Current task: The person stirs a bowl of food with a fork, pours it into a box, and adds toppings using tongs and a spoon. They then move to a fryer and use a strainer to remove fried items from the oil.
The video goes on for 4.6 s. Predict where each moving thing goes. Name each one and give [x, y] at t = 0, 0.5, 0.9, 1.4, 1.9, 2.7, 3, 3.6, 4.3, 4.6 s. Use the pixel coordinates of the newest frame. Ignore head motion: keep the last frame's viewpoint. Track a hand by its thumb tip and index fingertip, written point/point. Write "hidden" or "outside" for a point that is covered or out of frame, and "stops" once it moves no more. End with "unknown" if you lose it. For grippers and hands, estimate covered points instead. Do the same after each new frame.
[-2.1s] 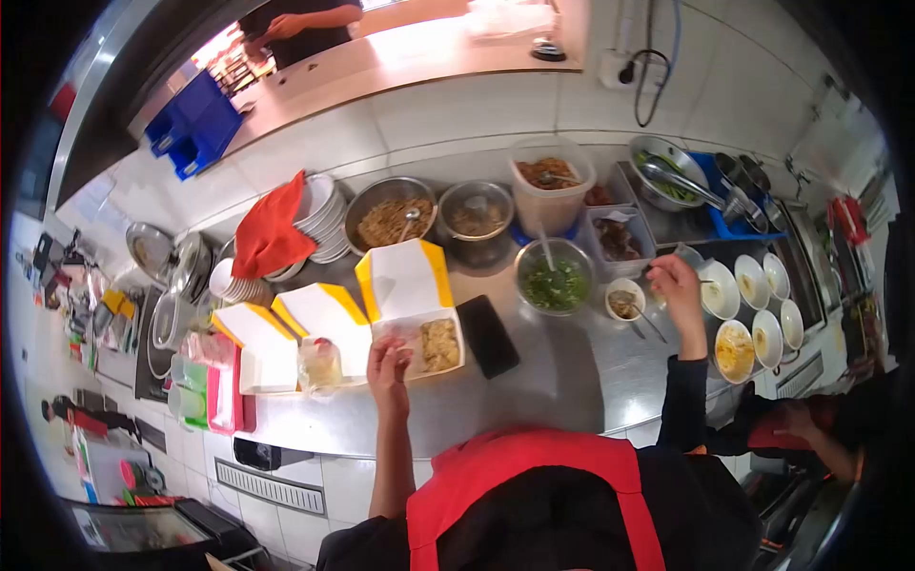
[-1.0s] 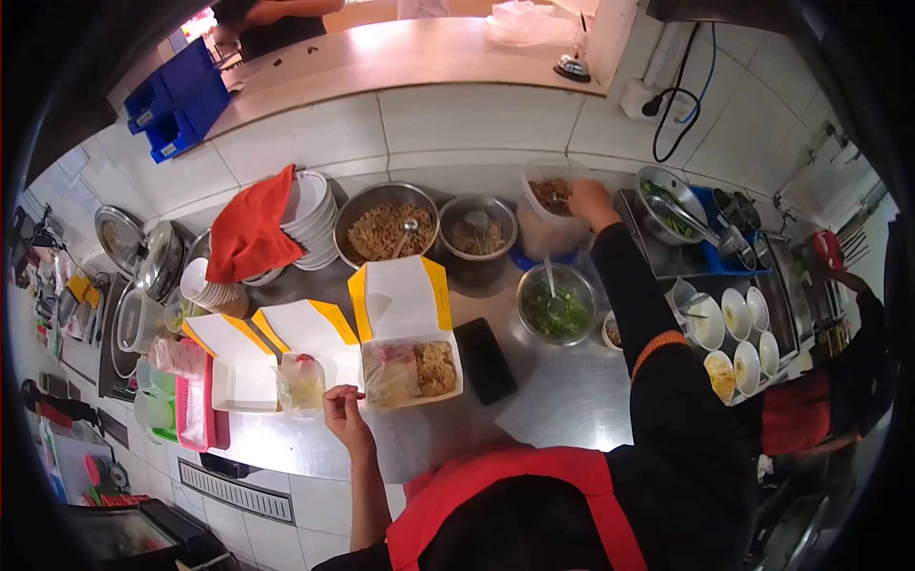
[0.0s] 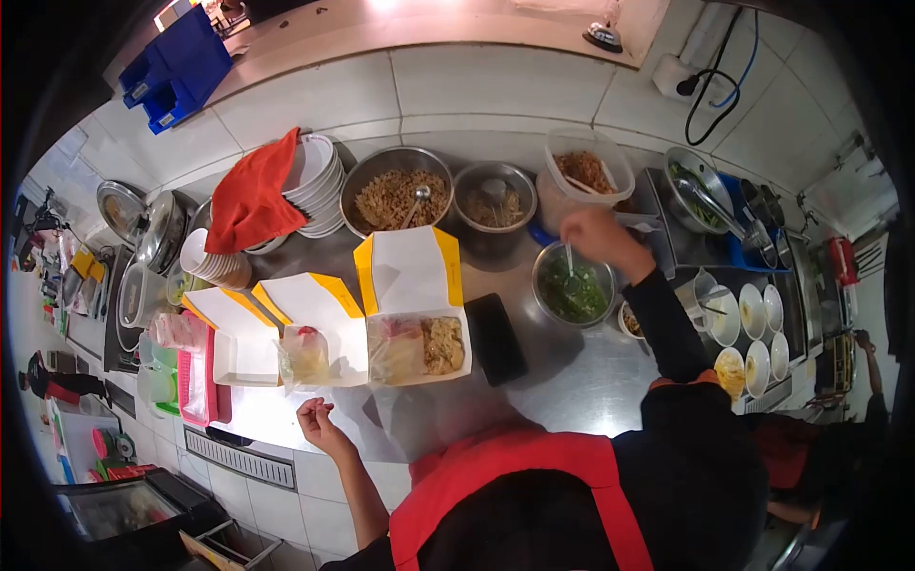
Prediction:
metal serving spoon: [417, 201] [417, 201] [418, 195] [419, 187] [412, 190] [401, 194] [410, 187] [428, 196] [455, 318] [413, 199]
long flat-handled metal spoon: [570, 266] [584, 260] [605, 262] stops
left hand: [320, 405]/[318, 403] [326, 401]/[324, 398] [341, 412]/[339, 408] [347, 405]/[345, 404] stops
right hand: [578, 233]/[574, 232] [586, 259]/[583, 255] [399, 220]/[394, 218] [396, 235]/[402, 225] [419, 176]/[423, 180] [405, 193]/[407, 193] [416, 186]/[421, 192] [439, 202]/[441, 207] [478, 333]/[469, 327] [432, 222]/[423, 209]

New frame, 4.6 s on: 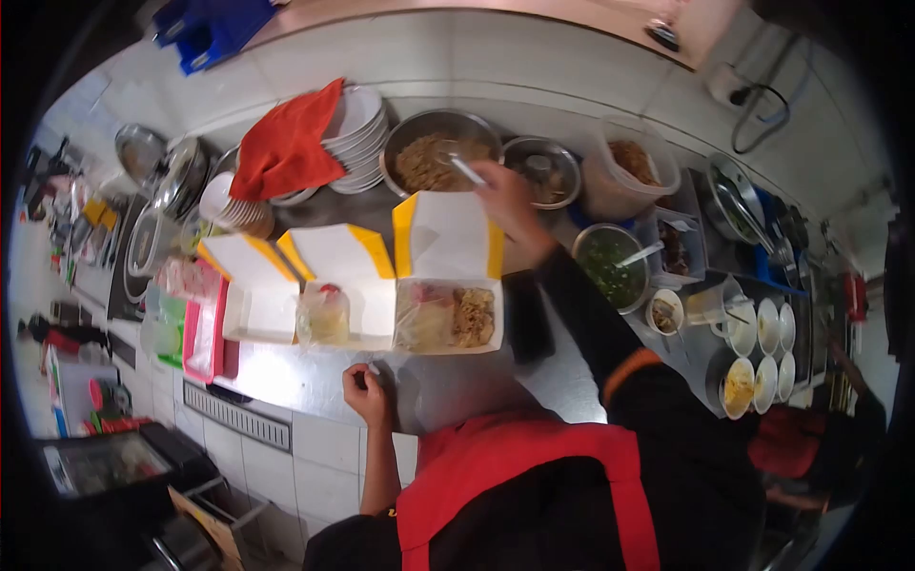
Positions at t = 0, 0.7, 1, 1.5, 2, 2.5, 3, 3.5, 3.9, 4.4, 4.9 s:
long flat-handled metal spoon: [636, 257] [625, 265] [609, 275] [610, 283] [491, 300] [580, 269] [613, 297] stops
small metal spoon: [629, 174] [629, 174] [629, 174] [629, 174] [629, 174] [629, 174] [625, 171] [621, 161] [635, 149] [484, 299] [482, 299]
left hand: [365, 372]/[367, 369] [370, 370]/[370, 367] [369, 372]/[370, 368] [368, 372]/[368, 368] [367, 371]/[365, 366] [368, 372]/[366, 366] [369, 371]/[368, 367] [367, 372]/[367, 368] [367, 371]/[368, 367] [367, 370]/[367, 367] [397, 359]/[395, 352]
right hand: [481, 188]/[473, 173] [639, 273]/[635, 268] [619, 291]/[620, 288] [620, 295]/[618, 287] [519, 318]/[509, 307] [588, 289]/[586, 276] [647, 167]/[645, 163] [633, 166]/[626, 164] [646, 150]/[640, 149] [509, 304]/[500, 298] [509, 309]/[498, 305]

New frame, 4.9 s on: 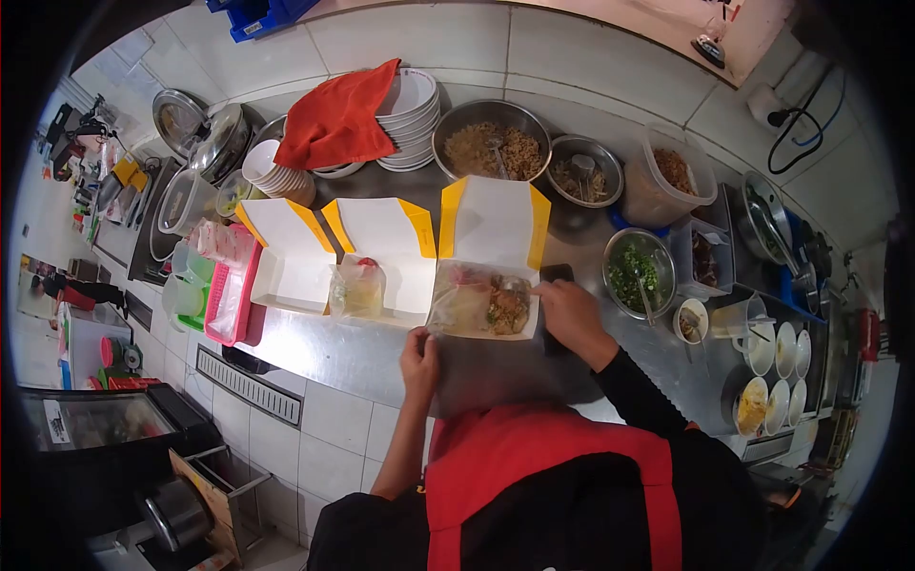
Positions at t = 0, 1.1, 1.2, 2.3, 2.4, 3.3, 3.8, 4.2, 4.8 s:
small metal spoon: [519, 288] [677, 178] stops
metal tongs: [778, 243] [774, 227] [774, 227] hidden hidden [802, 231] [817, 236] [679, 252] [565, 262]
portion of leafy green vegetables: hidden hidden hidden hidden hidden [777, 225] [790, 221] [585, 260] [507, 277]
left hand: [430, 338]/[428, 332] [458, 350]/[445, 332] [458, 349]/[444, 332] unknown
right hand: [548, 298]/[538, 293] [787, 257]/[792, 251] [785, 253]/[789, 250] unknown

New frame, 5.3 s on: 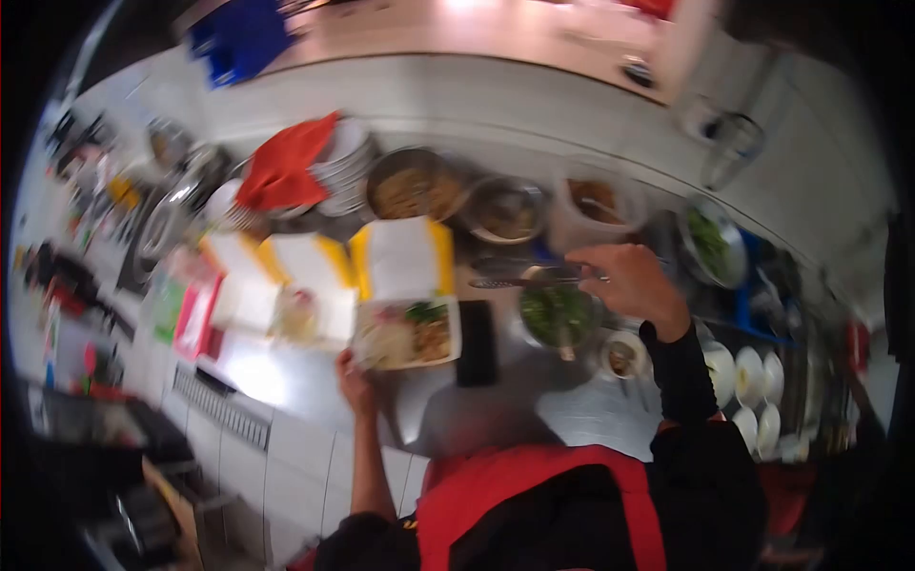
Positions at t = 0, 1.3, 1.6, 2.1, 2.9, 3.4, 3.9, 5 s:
white and yellow takeout box: [406, 297] [408, 295] [406, 296] [406, 296] [406, 296] [406, 296] [404, 305] [574, 20]
clear plastic bag of broth and sauce: [383, 335] [382, 330] [390, 332] [390, 330] [400, 332] [393, 332] [398, 338] [540, 38]
metal tongs: [532, 273] [748, 234] [602, 266] [451, 297] [749, 244] [719, 261] stops
left hand: [352, 361]/[352, 351] [366, 331]/[361, 317] [377, 340]/[384, 317] [391, 339]/[385, 310] [466, 346]/[454, 333] [377, 364]/[363, 355] [383, 370]/[373, 358] [374, 306]/[375, 270]
right hand: [592, 283]/[582, 257] [766, 266]/[762, 260] [642, 284]/[634, 264] [505, 304]/[496, 285] [754, 275]/[765, 263] [693, 257]/[696, 252] [438, 305]/[445, 303] [585, 56]/[577, 53]

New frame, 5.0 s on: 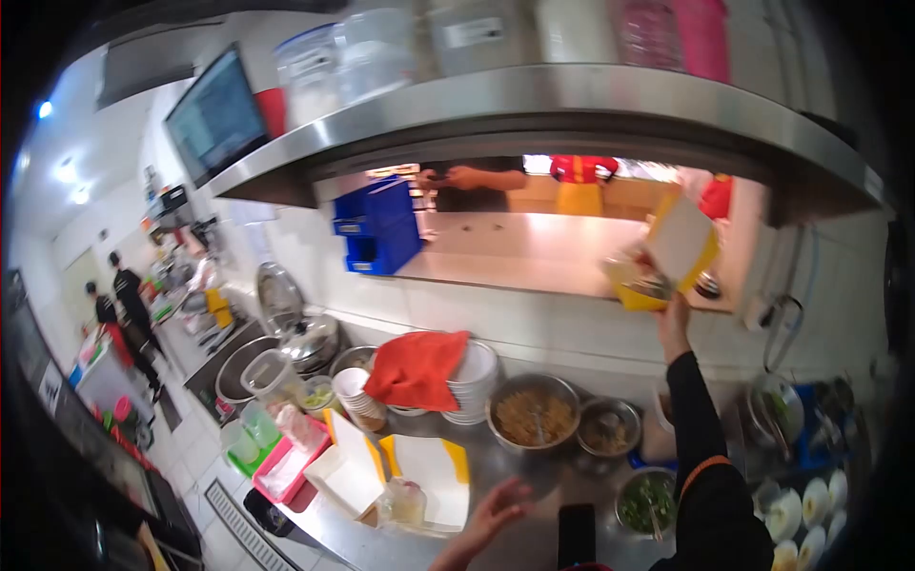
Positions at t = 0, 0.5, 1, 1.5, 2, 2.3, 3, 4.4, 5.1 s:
white and yellow takeout box: [662, 254] [612, 266] [612, 266] [612, 266] hidden hidden hidden hidden hidden
left hand: [518, 507]/[516, 480] [488, 548]/[488, 525] outside/[556, 567] outside unknown
right hand: [672, 289]/[666, 286] [589, 314]/[592, 307] [751, 570]/[746, 569] unknown

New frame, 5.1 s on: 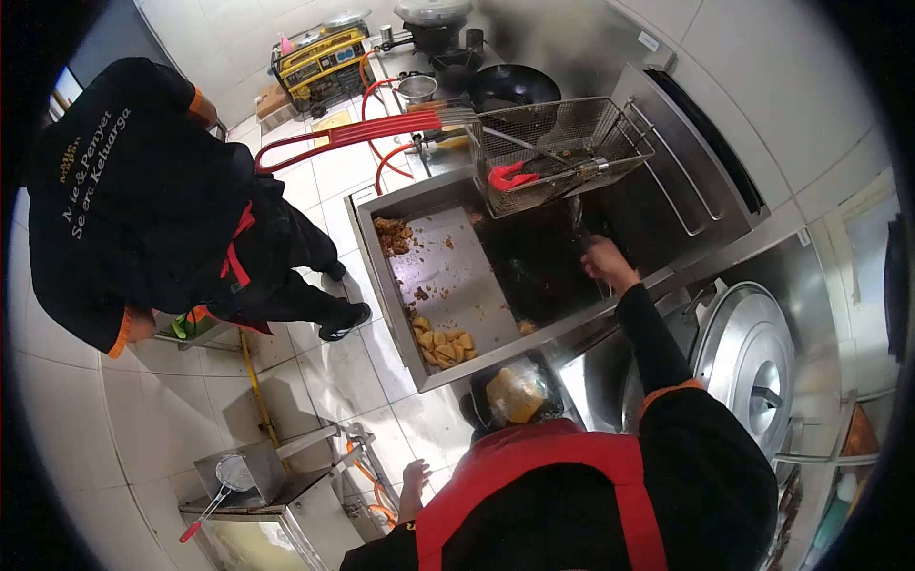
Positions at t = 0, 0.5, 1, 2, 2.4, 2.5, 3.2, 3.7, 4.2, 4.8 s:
long-handled mesh strainer: [576, 217] [525, 233] [530, 263] [601, 261] [570, 280] [560, 283] [540, 279] [472, 265] [446, 272] [597, 240]
scoop of fried food pieces: hidden hidden hidden [585, 285] [580, 291] [571, 291] [538, 295] [471, 278] [451, 300] [451, 300]
right hand: [588, 248]/[582, 240] [558, 267]/[545, 248] [624, 266]/[598, 258] [680, 266]/[663, 258] [660, 257]/[636, 254] [651, 260]/[628, 257] [654, 257]/[635, 258] [614, 291]/[579, 270] [590, 314]/[558, 284] [683, 277]/[667, 260]

